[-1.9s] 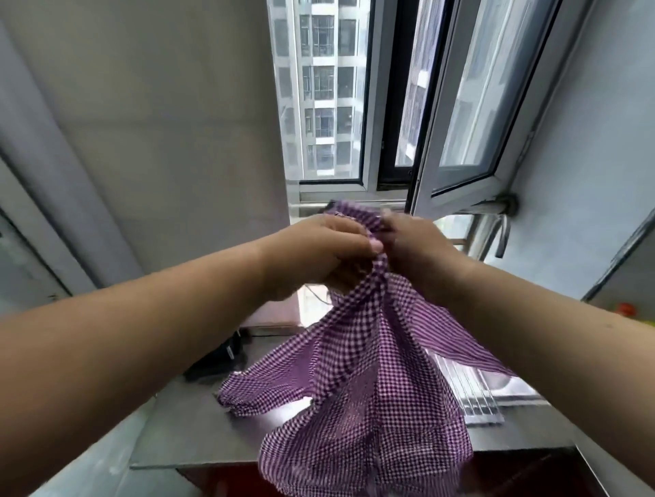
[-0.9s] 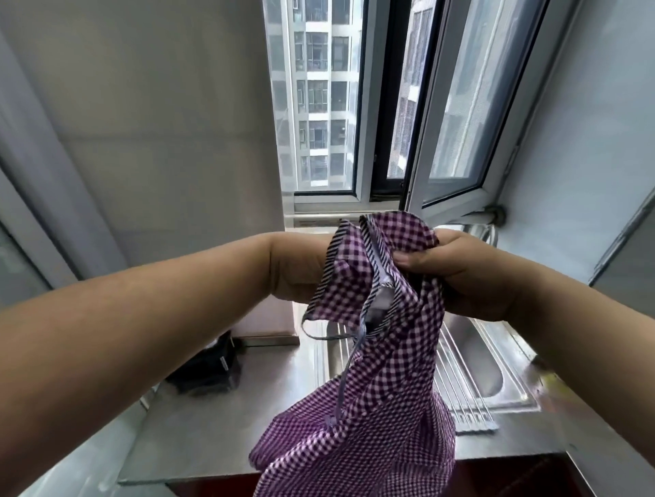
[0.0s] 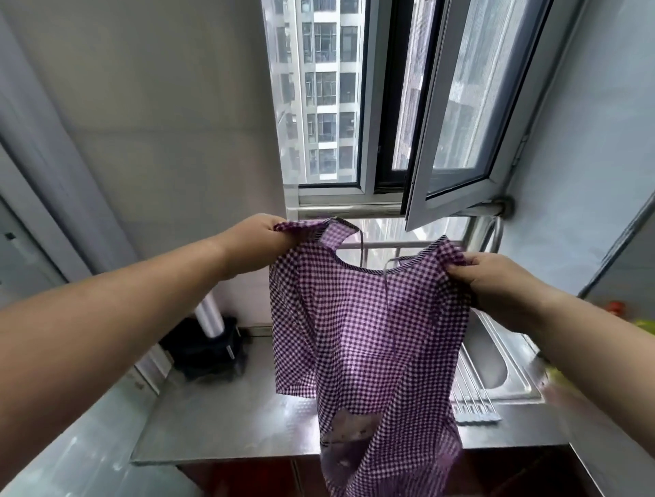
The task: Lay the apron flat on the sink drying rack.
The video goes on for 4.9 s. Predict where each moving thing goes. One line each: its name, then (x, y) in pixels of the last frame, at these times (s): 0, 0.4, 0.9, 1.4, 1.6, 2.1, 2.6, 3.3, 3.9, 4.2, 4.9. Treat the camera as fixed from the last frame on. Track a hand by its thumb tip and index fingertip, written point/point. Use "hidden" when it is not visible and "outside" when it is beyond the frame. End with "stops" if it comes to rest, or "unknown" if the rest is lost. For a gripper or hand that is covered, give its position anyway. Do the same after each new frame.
purple checkered long-sleeved apron: (370, 364) (371, 379) (354, 375) (337, 380) (332, 376) (370, 386) (444, 374) (466, 367) (449, 362) (440, 359) (429, 359)
left hand: (316, 228)/(313, 249) (390, 302)/(393, 270) (371, 240)/(365, 257) (327, 234)/(332, 247) (313, 234)/(317, 251) (353, 259)/(355, 267) (421, 267)/(419, 275) (448, 280)/(447, 287) (439, 304)/(432, 296) (402, 331)/(398, 332) (302, 349)/(289, 361)
right hand: (438, 263)/(428, 269) (382, 275)/(371, 279) (370, 328)/(372, 328) (381, 319)/(381, 344) (365, 387)/(363, 387) (540, 363)/(545, 379) (654, 332)/outside (538, 341)/(531, 323) (439, 307)/(435, 302) (447, 300)/(442, 299) (440, 295)/(433, 297)

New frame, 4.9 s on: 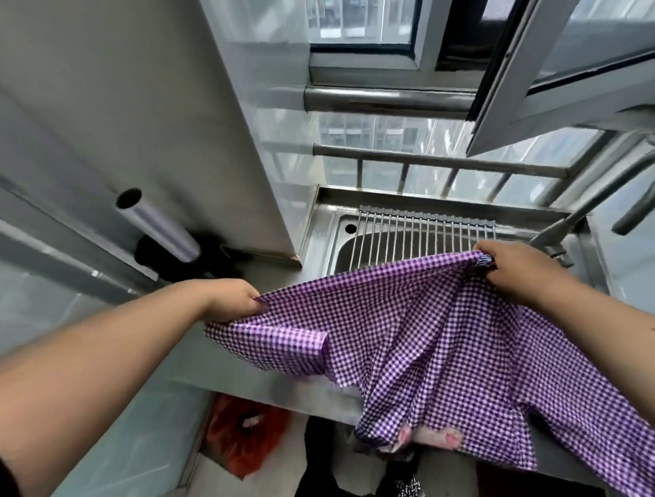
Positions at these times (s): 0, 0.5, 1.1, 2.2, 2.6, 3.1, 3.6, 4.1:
purple checkered long-sleeved apron: (435, 364) (407, 362) (402, 363) (407, 364) (409, 358) (411, 360) (410, 356) (414, 338)
left hand: (267, 310)/(249, 322) (212, 301)/(206, 301) (303, 290)/(307, 279) (355, 272)/(350, 259) (354, 259)/(347, 262) (367, 260)/(366, 262) (362, 256)/(363, 261) (346, 228)/(348, 232)
right hand: (488, 268)/(475, 269) (435, 262)/(428, 257) (442, 307)/(444, 281) (434, 289)/(440, 281) (458, 265)/(462, 269) (421, 285)/(427, 273) (415, 273)/(418, 271) (476, 242)/(477, 248)

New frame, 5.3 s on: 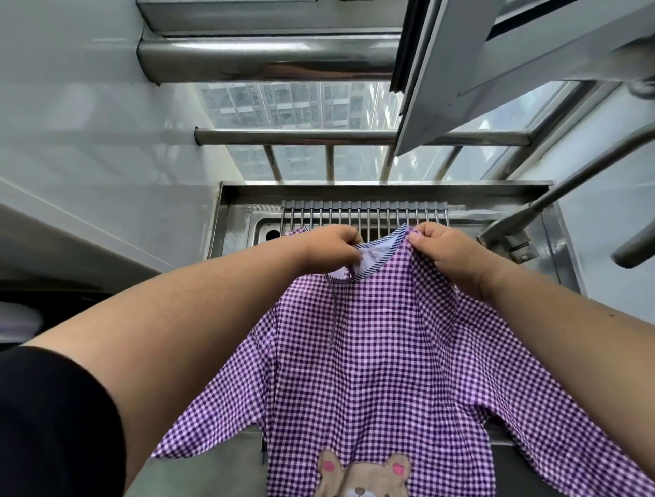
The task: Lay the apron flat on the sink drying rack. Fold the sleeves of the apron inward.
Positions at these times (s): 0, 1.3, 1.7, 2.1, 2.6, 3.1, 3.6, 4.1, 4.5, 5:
purple checkered long-sleeved apron: (374, 384) (370, 386) (366, 380) (362, 383) (351, 381) (359, 399) (353, 401) (362, 398) (364, 425) (360, 429)
left hand: (358, 258)/(359, 260) (281, 274)/(284, 249) (272, 275)/(272, 257) (273, 343)/(263, 317) (267, 424)/(246, 437) (270, 419)/(265, 434) (240, 418)/(245, 409) (224, 412)/(240, 411) (226, 429)/(237, 444) (202, 438)/(212, 463)
right hand: (406, 237)/(399, 249) (403, 303)/(379, 281) (388, 310)/(383, 263) (363, 322)/(361, 294) (346, 413)/(360, 410) (448, 445)/(478, 437) (463, 444)/(481, 462) (501, 420)/(504, 424) (452, 443)/(462, 409) (413, 461)/(418, 391)

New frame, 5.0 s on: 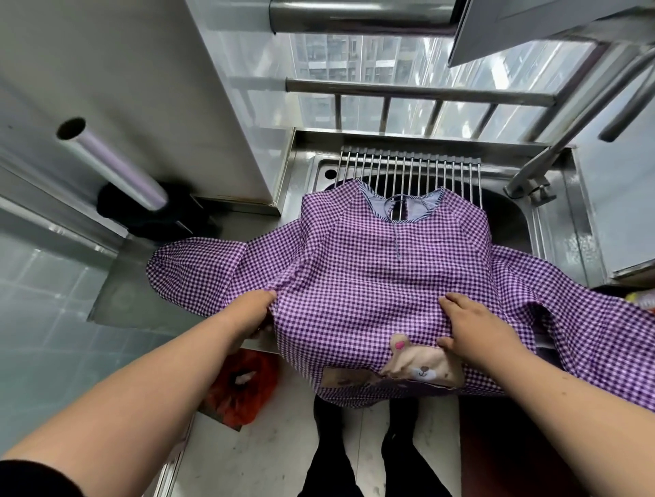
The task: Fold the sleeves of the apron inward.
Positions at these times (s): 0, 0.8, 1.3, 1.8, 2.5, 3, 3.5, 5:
purple checkered long-sleeved apron: (394, 302) (392, 306) (385, 307) (393, 306) (397, 294) (393, 277) (392, 271) (363, 275)
left hand: (273, 291)/(279, 309) (278, 355)/(279, 346) (278, 318)/(256, 327) (305, 246)/(304, 227) (324, 196)/(317, 205) (335, 163)/(323, 168) (315, 182)/(307, 167) (183, 263)/(170, 282)
right hand: (434, 336)/(442, 289) (433, 335)/(438, 287) (434, 331)/(438, 290) (451, 289)/(450, 262) (465, 224)/(468, 199) (475, 192)/(479, 198) (440, 201)/(449, 178) (336, 256)/(336, 250)

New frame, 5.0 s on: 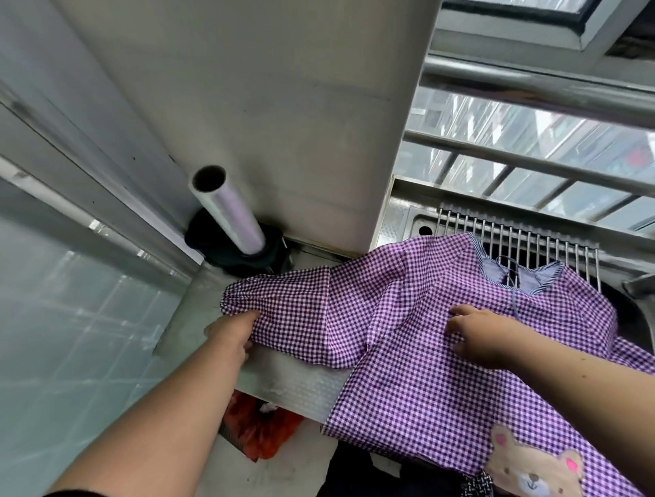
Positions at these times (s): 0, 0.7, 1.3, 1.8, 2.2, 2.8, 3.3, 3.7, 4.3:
purple checkered long-sleeved apron: (471, 369) (465, 366) (505, 380) (542, 386) (533, 382) (528, 383) (519, 380) (504, 381) (509, 389)
left hand: (261, 307)/(237, 317) (274, 310)/(276, 312) (448, 268)/(444, 265) (556, 308)/(546, 305) (479, 289)/(465, 288) (403, 306)/(382, 299) (404, 305)/(387, 303) (393, 299)/(387, 298) (510, 346)/(521, 336)
right hand: (446, 344)/(439, 331) (443, 342)/(439, 327) (438, 271)/(428, 282) (549, 207)/(498, 256) (554, 296)/(526, 291) (606, 320)/(595, 318) (603, 324)/(607, 314) (603, 373)/(596, 346) outside

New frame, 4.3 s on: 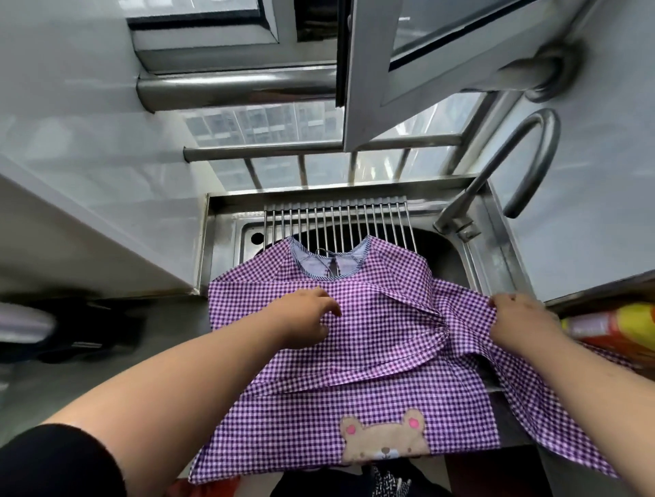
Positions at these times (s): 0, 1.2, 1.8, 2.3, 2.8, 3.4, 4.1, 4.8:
left hand: (330, 327)/(343, 311) (343, 336)/(359, 315) (403, 300)/(385, 292) (399, 314)/(388, 294) (342, 316)/(354, 306) (315, 322)/(324, 323) (242, 313)/(238, 319) (241, 339)/(225, 322)
right hand: (497, 323)/(496, 303) (492, 329)/(494, 338) (416, 298)/(398, 283) (398, 311)/(374, 283) (407, 308)/(411, 306) (405, 293)/(418, 301) (418, 295)/(415, 289) (423, 306)/(444, 298)

